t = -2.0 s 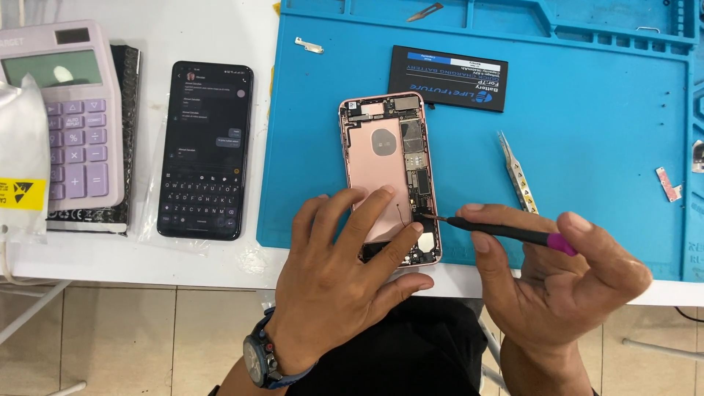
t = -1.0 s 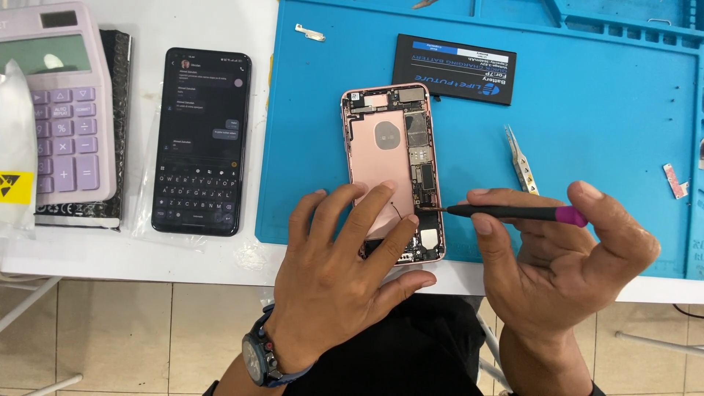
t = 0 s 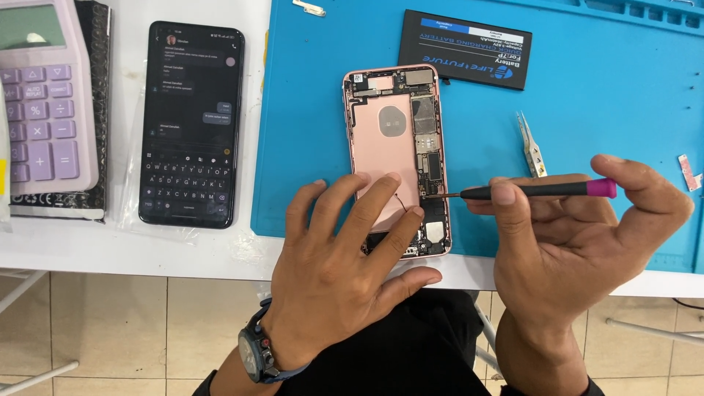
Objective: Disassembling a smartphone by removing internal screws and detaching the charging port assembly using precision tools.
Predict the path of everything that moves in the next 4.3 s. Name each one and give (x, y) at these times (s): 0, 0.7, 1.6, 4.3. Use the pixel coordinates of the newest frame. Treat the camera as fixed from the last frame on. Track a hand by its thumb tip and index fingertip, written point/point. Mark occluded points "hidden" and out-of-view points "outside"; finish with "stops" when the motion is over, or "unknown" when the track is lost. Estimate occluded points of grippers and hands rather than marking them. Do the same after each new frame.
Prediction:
left hand: (442, 276)/(412, 216) (441, 275)/(411, 216) (451, 276)/(411, 204) (459, 283)/(422, 203)

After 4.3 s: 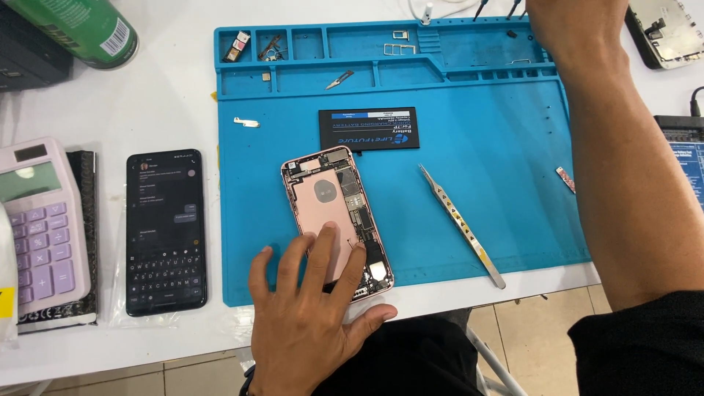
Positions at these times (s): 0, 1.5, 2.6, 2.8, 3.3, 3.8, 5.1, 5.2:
silver screwdriver with green cap: hidden (402, 229) (376, 230) (374, 232) (627, 120) (617, 125) (439, 255) (440, 256)
left hand: (397, 309)/(357, 249) (393, 317)/(353, 249) (393, 326)/(343, 255) (394, 325)/(344, 255) (396, 324)/(350, 252) (395, 324)/(351, 254) (346, 280)/(343, 290) (343, 281)/(343, 291)

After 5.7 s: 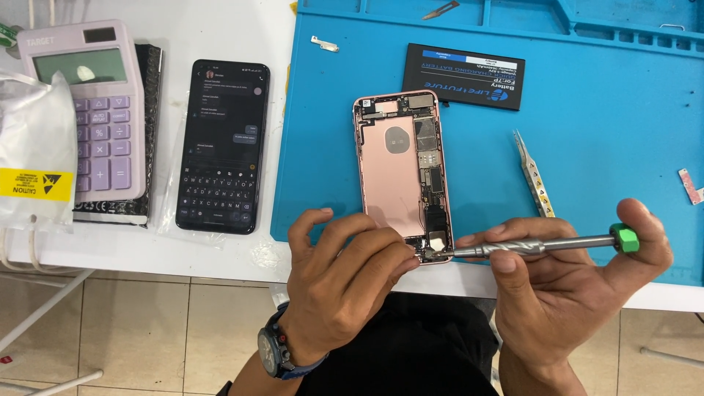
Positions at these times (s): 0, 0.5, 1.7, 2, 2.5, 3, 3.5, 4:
silver screwdriver with green cap: (536, 246) (558, 248) (525, 218) (501, 211) (496, 204) (508, 203) (511, 204) (503, 220)
left hand: (418, 252)/(407, 249) (438, 282)/(408, 243) (454, 300)/(423, 232) stops
right hand: (498, 244)/(609, 213) (524, 232)/(654, 223) (483, 223)/(589, 228) (463, 227)/(529, 200) (458, 217)/(520, 182) (474, 218)/(547, 178) (476, 217)/(549, 184) (452, 218)/(526, 218)

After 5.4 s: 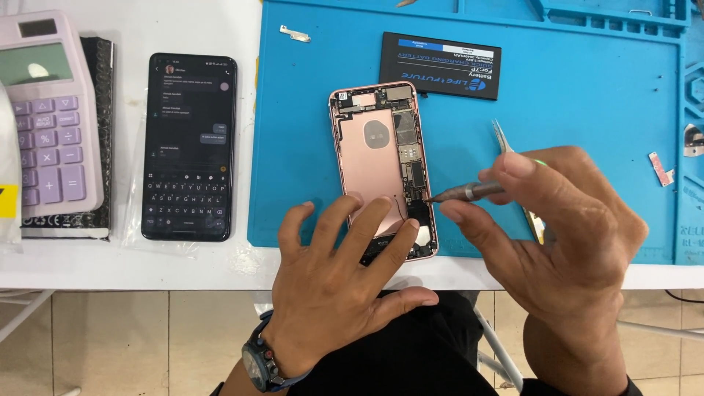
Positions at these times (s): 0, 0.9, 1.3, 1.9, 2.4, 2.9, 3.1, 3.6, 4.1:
opened pink smartphone chassis: (383, 174) (383, 175) (386, 175) (393, 182) (387, 181) (423, 224) (420, 214) (422, 221) (423, 228)
silver screwdriver with green cap: (482, 190) (535, 201) (698, 214) (596, 185) stops
metal tweezers with yellow markings: (523, 190) (523, 190) (523, 190) (523, 190) (536, 199) (501, 309) (452, 292) (466, 320) (541, 295)
left hand: (441, 298)/(406, 228) (440, 300)/(406, 229) (445, 296)/(411, 227) (386, 284)/(400, 205) (370, 186)/(430, 182) (401, 268)/(423, 177) (413, 255)/(431, 178) (408, 260)/(431, 198) (456, 285)/(465, 223)
right hand: (447, 204)/(513, 167) (496, 213)/(631, 196) (644, 191)/(669, 196) (575, 204)/(624, 188) (527, 221)/(549, 207) (549, 271)/(541, 248) (506, 258)/(499, 242) (515, 293)/(509, 278) (509, 277)/(529, 286)

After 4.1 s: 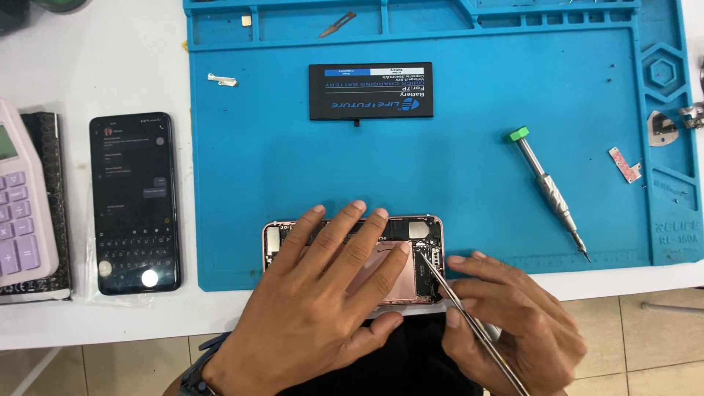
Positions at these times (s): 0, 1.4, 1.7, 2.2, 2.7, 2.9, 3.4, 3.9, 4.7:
metal tweezers with yellow markings: (473, 324) (487, 325) (489, 323) (490, 324) (487, 323) (487, 322) (489, 320) stops
left hand: (404, 313)/(403, 250) (402, 241)/(405, 260) (404, 242)/(411, 242) (393, 228)/(402, 238) (399, 227)/(404, 239) (399, 226)/(404, 237) (404, 232)/(401, 246) (401, 232)/(399, 252) (396, 225)/(401, 239)
right hand: (452, 303)/(472, 310) (446, 279)/(454, 288) (450, 281)/(461, 293) (450, 280)/(458, 290) (450, 276)/(458, 290) (448, 278)/(456, 290) (452, 276)/(459, 290) stops

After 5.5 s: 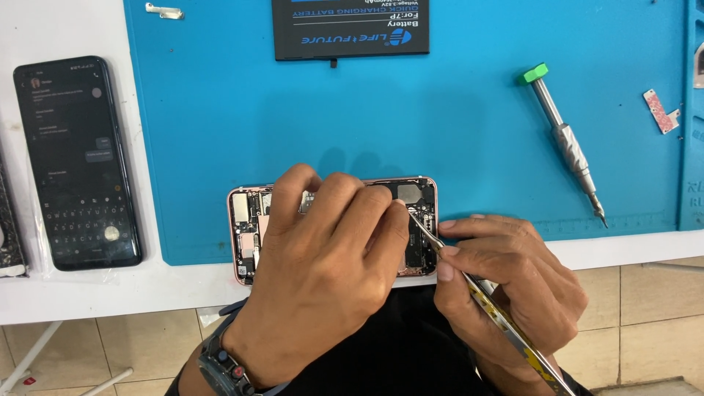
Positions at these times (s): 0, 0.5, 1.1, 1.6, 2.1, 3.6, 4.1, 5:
metal tweezers with yellow markings: (488, 305) (487, 304) (486, 302) (488, 303) (491, 302) (487, 301) (440, 295) (430, 288)
left hand: (385, 197)/(382, 223) (374, 188)/(380, 210) (373, 189)/(376, 218) (373, 186)/(377, 214) (373, 190)/(381, 211) (398, 307)/(361, 232) (382, 305)/(340, 239) (385, 300)/(346, 224)
right hand: (442, 249)/(452, 261) (439, 247)/(449, 261) (440, 245)/(451, 262) (441, 246)/(450, 258) (443, 249)/(454, 258) (444, 268)/(451, 244) (391, 256)/(395, 245) (383, 255)/(385, 245)

